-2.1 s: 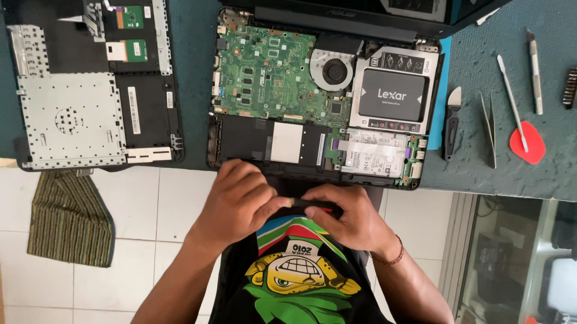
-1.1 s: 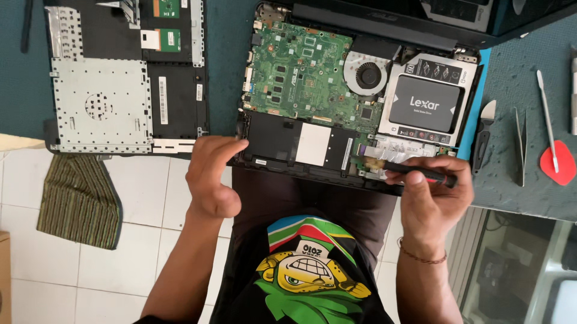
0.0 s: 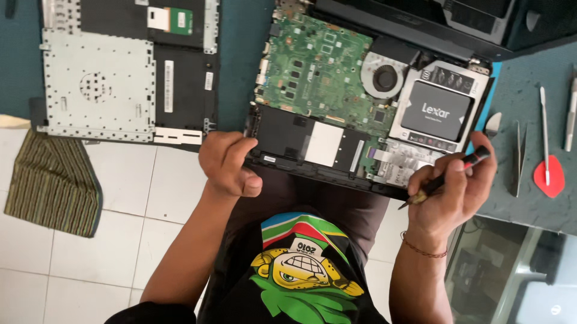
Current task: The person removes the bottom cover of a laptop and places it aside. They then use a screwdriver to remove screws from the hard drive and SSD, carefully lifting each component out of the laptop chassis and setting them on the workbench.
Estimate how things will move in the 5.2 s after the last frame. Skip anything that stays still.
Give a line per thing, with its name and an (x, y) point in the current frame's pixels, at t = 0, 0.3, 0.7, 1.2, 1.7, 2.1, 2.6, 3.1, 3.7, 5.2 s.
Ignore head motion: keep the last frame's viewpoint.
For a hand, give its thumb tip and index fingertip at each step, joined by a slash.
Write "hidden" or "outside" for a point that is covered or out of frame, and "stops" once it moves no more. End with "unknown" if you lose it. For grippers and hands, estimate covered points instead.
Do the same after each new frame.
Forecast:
black and red screwdriver: (446, 178) (431, 181) (414, 166) (387, 172) (379, 172) (380, 170) (394, 166) (394, 165) (385, 164) (386, 154)
left hand: (253, 179)/(254, 143) (267, 176)/(263, 138) (280, 148)/(269, 136) (293, 168)/(261, 137) (295, 173)/(258, 130) (306, 168)/(261, 124) (291, 156)/(262, 125) (248, 127)/(258, 105) (275, 128)/(273, 97) (291, 158)/(289, 113)
right hand: (460, 161)/(473, 137) (439, 162)/(440, 140) (409, 167)/(414, 142) (363, 174)/(369, 170) (357, 177)/(365, 154) (359, 173)/(365, 150) (363, 170)/(368, 148) (364, 168)/(372, 141) (359, 170)/(371, 137) (367, 160)/(365, 141)

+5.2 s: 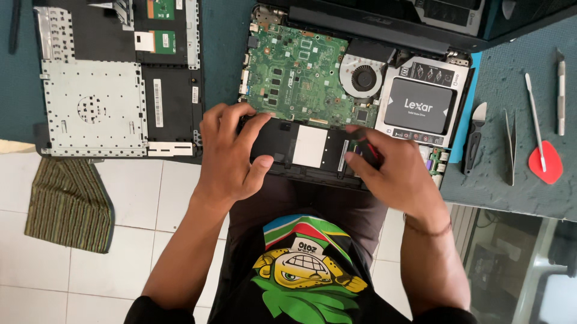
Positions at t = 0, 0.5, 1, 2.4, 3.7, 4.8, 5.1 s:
black and red screwdriver: (367, 150) (357, 142) (360, 129) (532, 151) (490, 135) stops
left hand: (273, 160)/(271, 118) (258, 170)/(270, 119) (279, 159)/(270, 118) (442, 209)/(448, 188) (334, 175)/(330, 128) (284, 162)/(259, 101) (278, 161)/(256, 104)
right hand: (351, 157)/(348, 139) (345, 150)/(335, 133) (344, 136)/(341, 137) (467, 152)/(475, 152) (337, 156)/(359, 132) (324, 172)/(339, 122) (324, 176)/(340, 123)

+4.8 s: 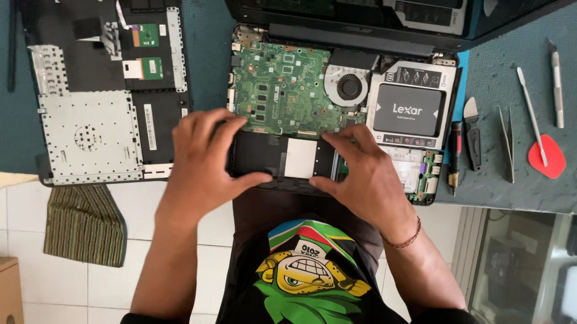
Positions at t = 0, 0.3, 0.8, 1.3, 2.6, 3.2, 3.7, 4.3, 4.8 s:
black and red screwdriver: (455, 155) (455, 155) (455, 155) (477, 133) (537, 77) (458, 63) (444, 58) (435, 50) (436, 53)
left hand: (272, 178)/(243, 121) (265, 179)/(240, 124) (279, 141)/(264, 117) (261, 128)/(255, 95) (373, 142)/(367, 112) (370, 145)/(360, 114) (368, 145)/(360, 113) (365, 146)/(359, 113) (364, 154)/(361, 114)
right hand: (314, 184)/(325, 134) (315, 188)/(325, 135) (391, 162)/(416, 138) (456, 142)/(469, 141) (465, 105)/(439, 111) (399, 97)/(405, 91) (392, 91)/(397, 87) (382, 97)/(386, 68) (382, 100)/(384, 75)

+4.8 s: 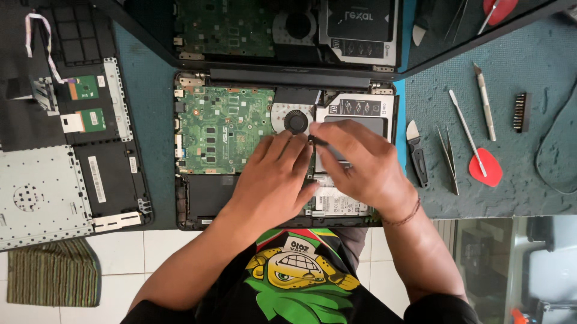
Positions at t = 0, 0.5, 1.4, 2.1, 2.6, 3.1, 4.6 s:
black and red screwdriver: (320, 140) (320, 139) (325, 139) (324, 137) (324, 139) (328, 135) (331, 134)
right hand: (317, 144)/(312, 125) (314, 141)/(310, 119) (321, 140)/(318, 120) (320, 137)/(316, 115) (325, 142)/(317, 120) (325, 136)/(324, 112) (335, 135)/(333, 108)

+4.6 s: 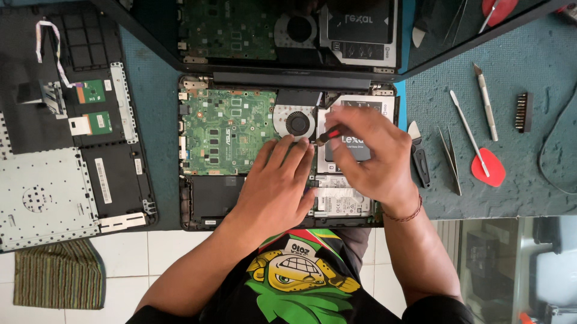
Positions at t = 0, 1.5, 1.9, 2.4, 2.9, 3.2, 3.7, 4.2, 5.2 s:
black and red screwdriver: (332, 134) (334, 133) (330, 136) (332, 135) (377, 123) (386, 140) (383, 162) (390, 196) (429, 154)
left hand: (314, 191)/(310, 149) (314, 190)/(310, 149) (314, 190)/(310, 150) (312, 191)/(311, 149) (317, 188)/(310, 150) (333, 176)/(333, 154) (332, 179)/(338, 179) (359, 225)/(361, 219) (337, 180)/(326, 152)
right hand: (336, 135)/(333, 109) (336, 133)/(333, 104) (322, 143)/(320, 111) (325, 135)/(332, 101) (369, 128)/(412, 88) (394, 138)/(417, 112) (373, 166)/(405, 132) (380, 206)/(413, 162) (410, 147)/(425, 136)

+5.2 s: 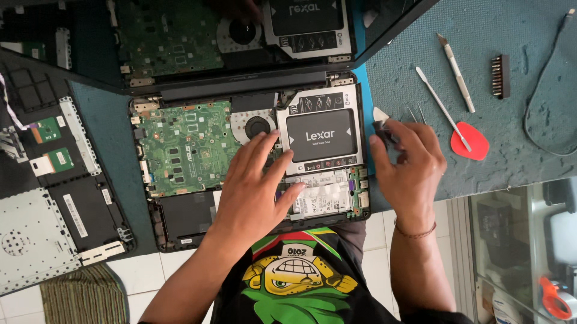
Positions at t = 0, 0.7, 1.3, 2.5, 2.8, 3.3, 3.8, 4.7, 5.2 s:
black and red screwdriver: (389, 142) (383, 173) (383, 173) (383, 173) hidden hidden hidden hidden hidden
left hand: (302, 183)/(288, 154) (304, 204)/(287, 149) (308, 208)/(288, 150) (305, 206)/(289, 151) (304, 204)/(290, 150) (305, 198)/(291, 152) (315, 187)/(286, 138) (323, 193)/(286, 138) (312, 190)/(276, 132)
right hand: (376, 136)/(389, 122) (352, 124)/(359, 106) (355, 121)/(360, 109) (383, 129)/(381, 118) (355, 135)/(363, 117) (357, 141)/(361, 115) (366, 139)/(364, 119) (364, 138)/(367, 115) (362, 138)/(364, 123)

